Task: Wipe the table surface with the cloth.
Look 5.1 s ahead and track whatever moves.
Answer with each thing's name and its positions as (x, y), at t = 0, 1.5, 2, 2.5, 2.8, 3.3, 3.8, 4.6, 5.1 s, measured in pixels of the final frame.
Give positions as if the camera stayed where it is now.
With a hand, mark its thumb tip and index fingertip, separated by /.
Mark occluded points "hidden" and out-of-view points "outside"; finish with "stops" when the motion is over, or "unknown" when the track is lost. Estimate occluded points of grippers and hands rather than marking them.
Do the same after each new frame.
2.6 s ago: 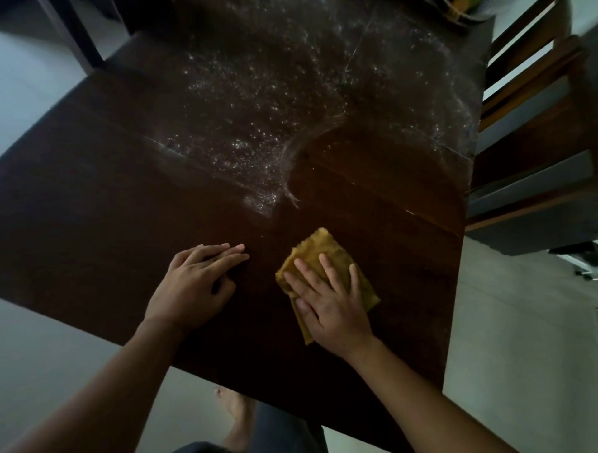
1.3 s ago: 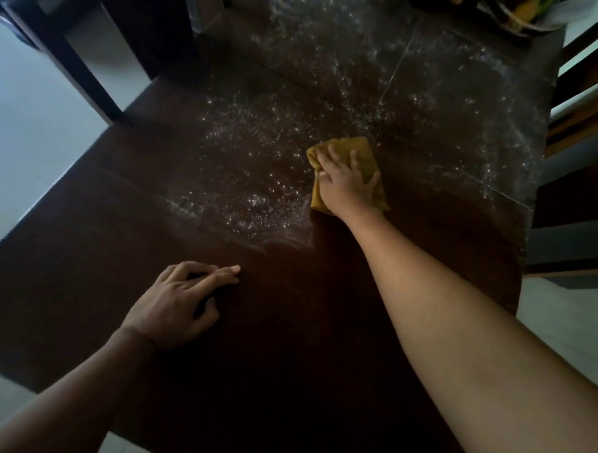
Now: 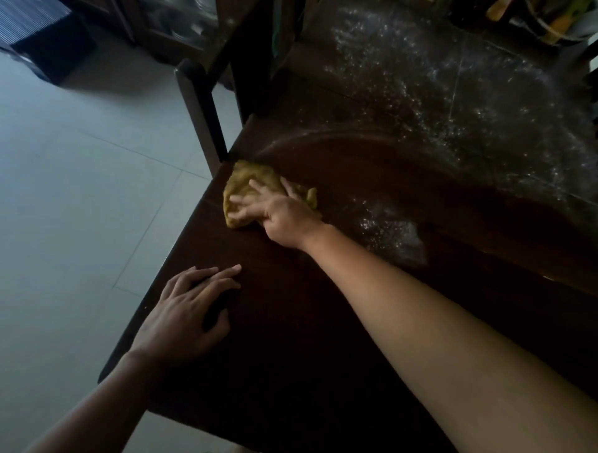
yellow cloth: (263, 194) (284, 218) (309, 231) (329, 217) (364, 179) (246, 201) (271, 231) (461, 303) (455, 309)
left hand: (227, 316)/(240, 287) (224, 307)/(238, 275) (224, 305)/(241, 271) (224, 308)/(239, 271) (224, 306)/(240, 270) (223, 307)/(240, 271) (202, 293)/(208, 254) (313, 318)/(322, 277) (309, 313)/(319, 276)
right hand: (264, 215)/(230, 212) (261, 224)/(251, 198) (281, 232)/(279, 205) (300, 215)/(303, 190) (339, 172)/(340, 154) (219, 218)/(197, 199) (239, 250)/(227, 220) (434, 282)/(450, 262) (427, 297)/(440, 272)

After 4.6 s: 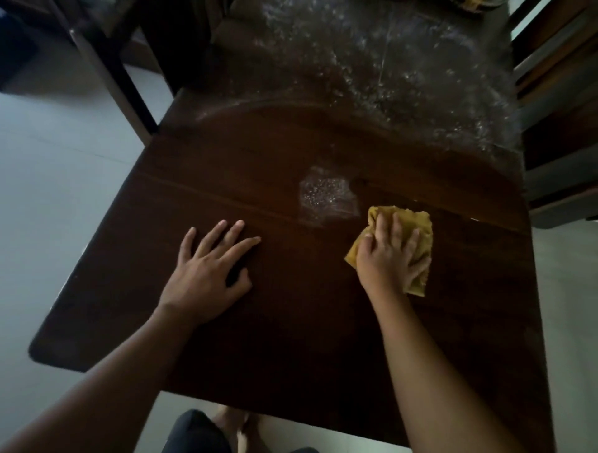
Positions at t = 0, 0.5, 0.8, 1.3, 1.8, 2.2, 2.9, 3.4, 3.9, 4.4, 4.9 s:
yellow cloth: (394, 248) (388, 253) (309, 223) (290, 176) (360, 189) (250, 180) (289, 213) (257, 260) (240, 162) (232, 100) (228, 91)
left hand: (248, 272)/(256, 234) (242, 267)/(253, 234) (240, 265)/(253, 234) (235, 262)/(245, 227) (235, 260)/(244, 226) (235, 263)/(245, 227) (233, 257)/(228, 221) (189, 204)/(191, 169) (181, 179)/(177, 143) (180, 184)/(181, 150) (179, 186)/(181, 155)
right hand: (368, 231)/(383, 212) (361, 244)/(374, 221) (275, 227)/(281, 199) (260, 174)/(262, 152) (334, 172)/(346, 157) (228, 198)/(212, 177) (263, 220)/(258, 198) (219, 268)/(225, 240) (209, 159)/(212, 136) (203, 98)/(205, 83) (199, 94)/(198, 80)

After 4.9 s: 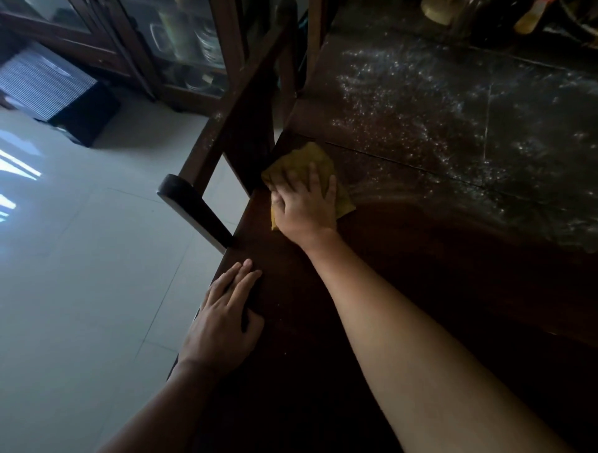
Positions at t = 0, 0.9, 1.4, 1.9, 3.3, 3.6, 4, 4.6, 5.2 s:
yellow cloth: (306, 186) (399, 233) (434, 275) (430, 276) (446, 200) (472, 192) (505, 231) (521, 230) (580, 263)
left hand: (254, 312)/(257, 269) (263, 313)/(270, 274) (316, 267)/(330, 230) (327, 252)/(365, 223) (359, 207)/(392, 207) (362, 206)/(392, 209) (360, 209)/(390, 211) (363, 208)/(393, 209) (463, 225)/(500, 230)
right hand: (275, 195)/(274, 174) (370, 237)/(368, 214) (399, 260)/(414, 237) (402, 243)/(429, 232) (414, 184)/(430, 172) (456, 168)/(473, 161) (489, 205)/(510, 204) (503, 207)/(519, 200) (562, 230)/(586, 228)

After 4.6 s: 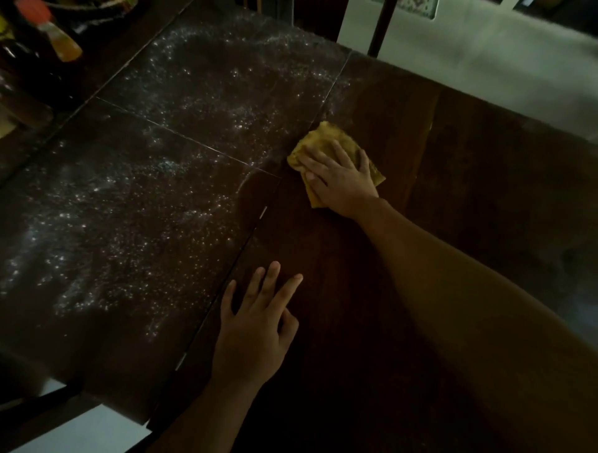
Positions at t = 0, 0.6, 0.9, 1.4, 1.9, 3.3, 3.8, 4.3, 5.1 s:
yellow cloth: (333, 165) (361, 133) (372, 109) (383, 84) (374, 106) (284, 281) (225, 288) (168, 279) (100, 288)
left hand: (290, 313)/(294, 277) (323, 213)/(332, 183) stops
right hand: (308, 171)/(300, 153) (333, 133)/(331, 114) (345, 105)/(345, 88) (360, 77)/(360, 66) (350, 111)/(344, 95) (266, 318)/(242, 295) (195, 319)/(176, 296) (138, 311)/(119, 287) (78, 327)/(47, 301)

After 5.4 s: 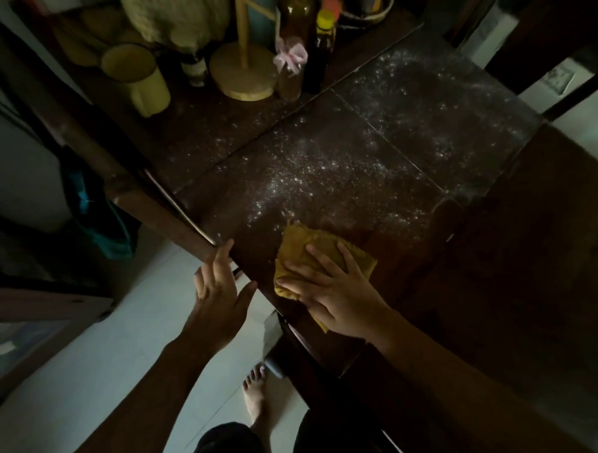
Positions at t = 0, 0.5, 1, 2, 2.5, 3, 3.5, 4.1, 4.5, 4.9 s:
yellow cloth: (321, 271) (238, 194) (230, 141) (213, 120) (201, 148) (208, 172) (181, 144) (279, 138) (293, 140) (339, 150)
left hand: (257, 279)/(230, 238) (258, 277)/(220, 236) (259, 277)/(258, 229) (268, 320)/(267, 260) (267, 319)/(265, 259) (261, 299)/(262, 245) (256, 268)/(260, 227) (264, 272)/(265, 221) (261, 286)/(265, 228) (260, 277)/(264, 225)
right hand: (305, 302)/(283, 277) (214, 222)/(195, 199) (198, 146)/(190, 125) (185, 124)/(177, 102) (186, 168)/(166, 153) (194, 191)/(167, 171) (155, 157)/(138, 139) (255, 143)/(248, 119) (264, 147)/(266, 123) (316, 151)/(310, 128)

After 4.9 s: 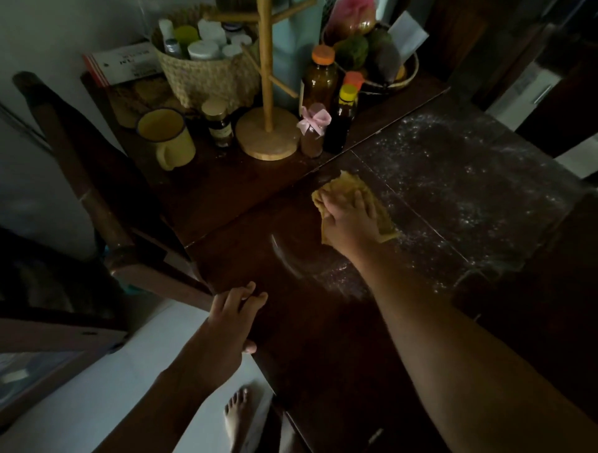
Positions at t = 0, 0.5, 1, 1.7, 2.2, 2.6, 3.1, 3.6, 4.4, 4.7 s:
yellow cloth: (351, 210) (324, 260) (420, 315) (450, 298) (430, 284) (355, 286) (272, 255) (298, 193) (321, 206) (252, 248)
left hand: (257, 342)/(266, 286) (258, 339)/(264, 285) (286, 317)/(292, 281) (318, 341)/(320, 313) (313, 339)/(318, 313) (306, 328)/(301, 303) (306, 338)/(304, 328) (308, 333)/(310, 313) (308, 332)/(312, 316) (312, 336)/(311, 317)
right hand: (327, 211)/(323, 187) (310, 275)/(288, 257) (391, 333)/(379, 303) (412, 305)/(415, 273) (413, 280)/(428, 252) (336, 287)/(332, 255) (268, 276)/(246, 258) (283, 186)/(282, 164) (306, 209)/(316, 182) (232, 263)/(218, 236)

